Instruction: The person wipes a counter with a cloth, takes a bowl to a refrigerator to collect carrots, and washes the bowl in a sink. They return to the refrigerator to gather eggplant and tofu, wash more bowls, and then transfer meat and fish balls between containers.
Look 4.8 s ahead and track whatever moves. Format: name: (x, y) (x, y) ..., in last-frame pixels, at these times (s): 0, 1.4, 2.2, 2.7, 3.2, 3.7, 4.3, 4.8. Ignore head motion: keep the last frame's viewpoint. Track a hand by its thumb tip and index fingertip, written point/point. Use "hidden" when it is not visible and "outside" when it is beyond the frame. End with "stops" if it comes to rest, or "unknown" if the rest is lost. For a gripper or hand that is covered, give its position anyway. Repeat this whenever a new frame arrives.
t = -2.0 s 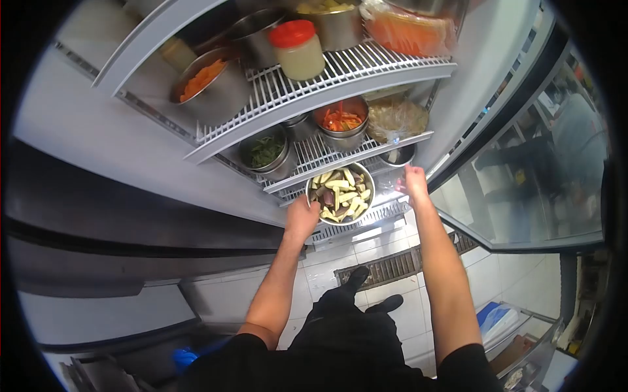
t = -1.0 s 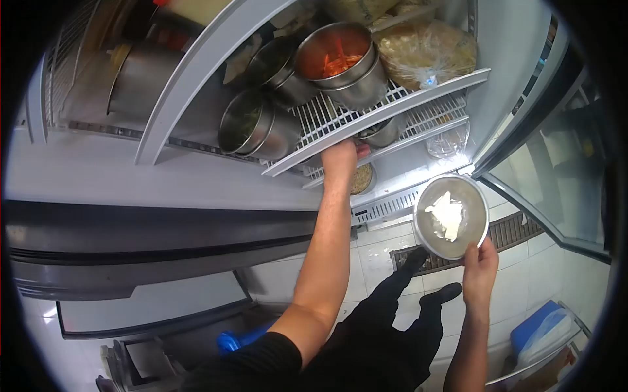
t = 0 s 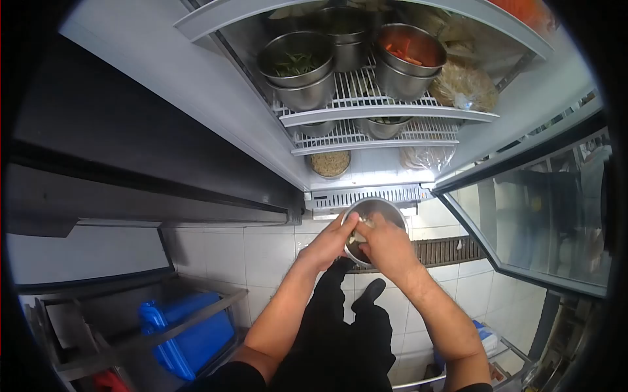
steel tofu bowl: (376, 225) (367, 213) (437, 256) outside outside outside stops
left hand: (354, 213)/(359, 210) (335, 204)/(341, 196) (439, 242)/(433, 243) (490, 383)/(483, 372) outside outside (455, 339)/(458, 321) (484, 330)/(494, 317)
right hand: (366, 246)/(359, 227) outside (457, 327)/(466, 298) outside outside outside outside outside

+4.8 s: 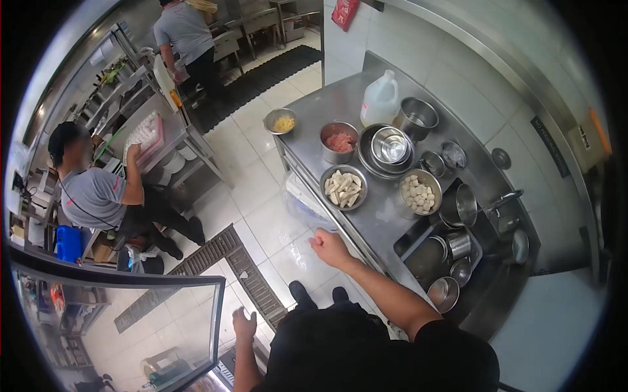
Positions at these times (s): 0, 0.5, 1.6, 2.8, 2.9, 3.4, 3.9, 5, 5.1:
small steel container: (390, 146) (390, 146) (394, 141) (477, 220) (480, 219) (486, 242) (485, 253) (465, 241) (461, 241)
blue-green sponge: hidden hidden hidden (504, 244) (502, 247) (490, 249) hidden hidden (448, 251)
left hand: (255, 313)/(241, 307) (201, 269)/(197, 267) (309, 172)/(307, 160) (484, 209)/(475, 208) (485, 210)/(477, 216) (484, 245)/(485, 250) (480, 253)/(481, 252) (473, 229)/(466, 237) (473, 223)/(469, 239)
right hand: (311, 241)/(320, 242) (300, 262)/(299, 253) (404, 144)/(410, 142) (513, 248)/(515, 242) (511, 253)/(513, 246) (505, 247)/(515, 240) (500, 252)/(497, 243) (469, 239)/(464, 239) (454, 248)/(457, 246)

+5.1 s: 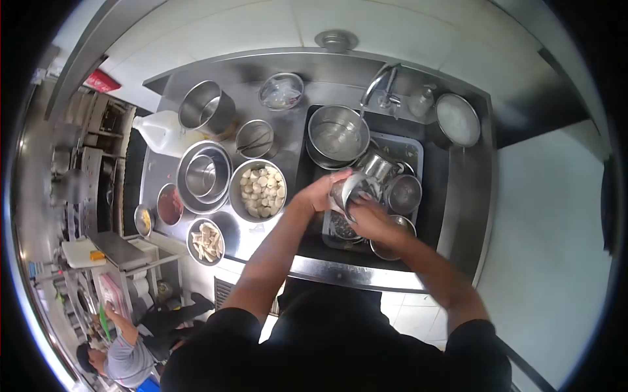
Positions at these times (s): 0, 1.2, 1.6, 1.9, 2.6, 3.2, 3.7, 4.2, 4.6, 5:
small steel container: (353, 194) (362, 174) (348, 126) (352, 129) (360, 120) (352, 136) (348, 124) (347, 129) (374, 136) (373, 134)
blue-green sponge: (359, 199) (389, 181) (457, 128) stops
left hand: (347, 168)/(363, 183) (340, 153)/(359, 161) (324, 113)/(343, 119) (334, 110)/(348, 120) (341, 103)/(352, 110) (354, 126)/(355, 118) (338, 133)/(330, 119) (337, 120)/(339, 121) (351, 121)/(371, 133) (361, 113)/(370, 125)
right hand: (345, 215)/(348, 207) (409, 189)/(403, 178) (400, 132)/(412, 109) (384, 130)/(390, 116) (378, 111)/(366, 107) (355, 121)/(354, 108) (358, 127)/(359, 119) (359, 127)/(362, 117) (389, 131)/(385, 133) (389, 134)/(383, 136)

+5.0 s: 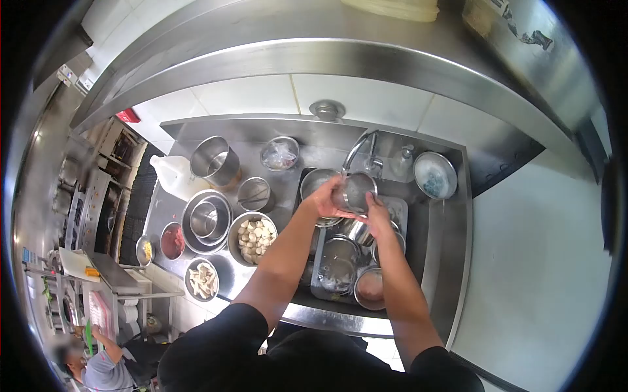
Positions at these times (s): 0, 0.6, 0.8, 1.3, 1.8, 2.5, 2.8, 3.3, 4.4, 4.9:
small steel container: (355, 193) (368, 259) (357, 267) (303, 276) (280, 279) (332, 318) (339, 318) (359, 294) (249, 299) (249, 299)
deep steel meat container: (173, 241) (173, 241) (173, 241) (173, 241) (173, 241) (173, 241) (177, 239) (139, 256) (204, 311) (220, 323)
raw red meat: (174, 242) (174, 242) (174, 242) (174, 242) (174, 242) (174, 242) (180, 242) (142, 256) (198, 314) (224, 310)
left hand: (344, 175)/(353, 186) (361, 277)/(374, 250) (361, 285)/(377, 265) (313, 300)/(310, 267) (190, 313)/(179, 302) (156, 254)/(160, 255) (172, 248)/(179, 249) (140, 266)/(146, 261) (187, 314)/(190, 303) (205, 323)/(200, 314)
right hand: (369, 193)/(366, 195) (373, 167)/(376, 169) (374, 167)/(377, 169) (342, 258)/(337, 259) (290, 268)/(277, 266) (341, 316)/(337, 311) (352, 316)/(348, 308) (381, 291)/(387, 295) (212, 321)/(199, 300) (230, 325)/(224, 311)

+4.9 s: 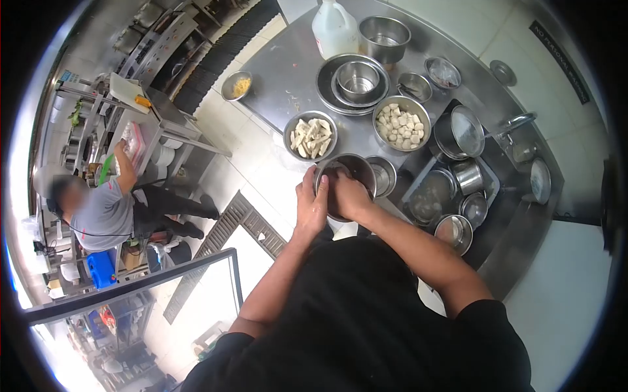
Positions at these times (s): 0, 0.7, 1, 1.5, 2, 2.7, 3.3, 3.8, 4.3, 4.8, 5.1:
deep steel meat container: (345, 186) (347, 178) (344, 179) (326, 168) (324, 164) (338, 167) (358, 153) (350, 141) (348, 146) (363, 147) (364, 139)
raw red meat: (339, 176) (345, 167) (345, 165) (369, 168) (374, 180) (381, 180) stops
left hand: (324, 179)/(311, 168) (328, 172)/(311, 159) (327, 172)/(308, 158) (312, 164)/(290, 156) (304, 161)/(288, 153) (311, 153)/(309, 140) (350, 149)/(336, 126) (348, 144)/(329, 116) (333, 139)/(320, 118) (353, 139)/(343, 115) (346, 126)/(342, 106)
right hand: (333, 196)/(333, 178) (331, 182)/(334, 168) (335, 180)/(334, 166) (372, 178)/(375, 159) (380, 180)/(377, 175) (329, 184)/(329, 184) (332, 167)/(333, 154) (373, 184)/(370, 178) (363, 144)/(360, 134) (351, 169)/(347, 161) (358, 164)/(353, 150)

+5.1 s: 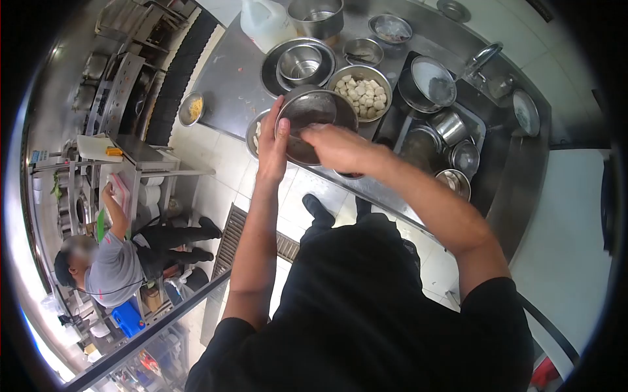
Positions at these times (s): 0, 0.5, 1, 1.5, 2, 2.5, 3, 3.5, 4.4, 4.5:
deep steel meat container: (316, 124) (327, 128) (329, 132) (318, 123) (428, 151) (421, 154) (421, 154) (421, 154) hidden hidden
left hand: (289, 120)/(281, 99) (315, 124)/(302, 96) (307, 139)/(289, 101) (301, 131)/(279, 104) (416, 150)/(405, 144) (419, 158)/(407, 152) (346, 219)/(347, 218) (323, 321)/(322, 323) unknown
right hand: (317, 153)/(308, 140) (332, 147)/(328, 133) (345, 170)/(341, 163) (378, 153)/(377, 143) (458, 77)/(458, 75) (458, 81)/(457, 75) (475, 85)/(478, 86) (477, 107)/(480, 101) unknown

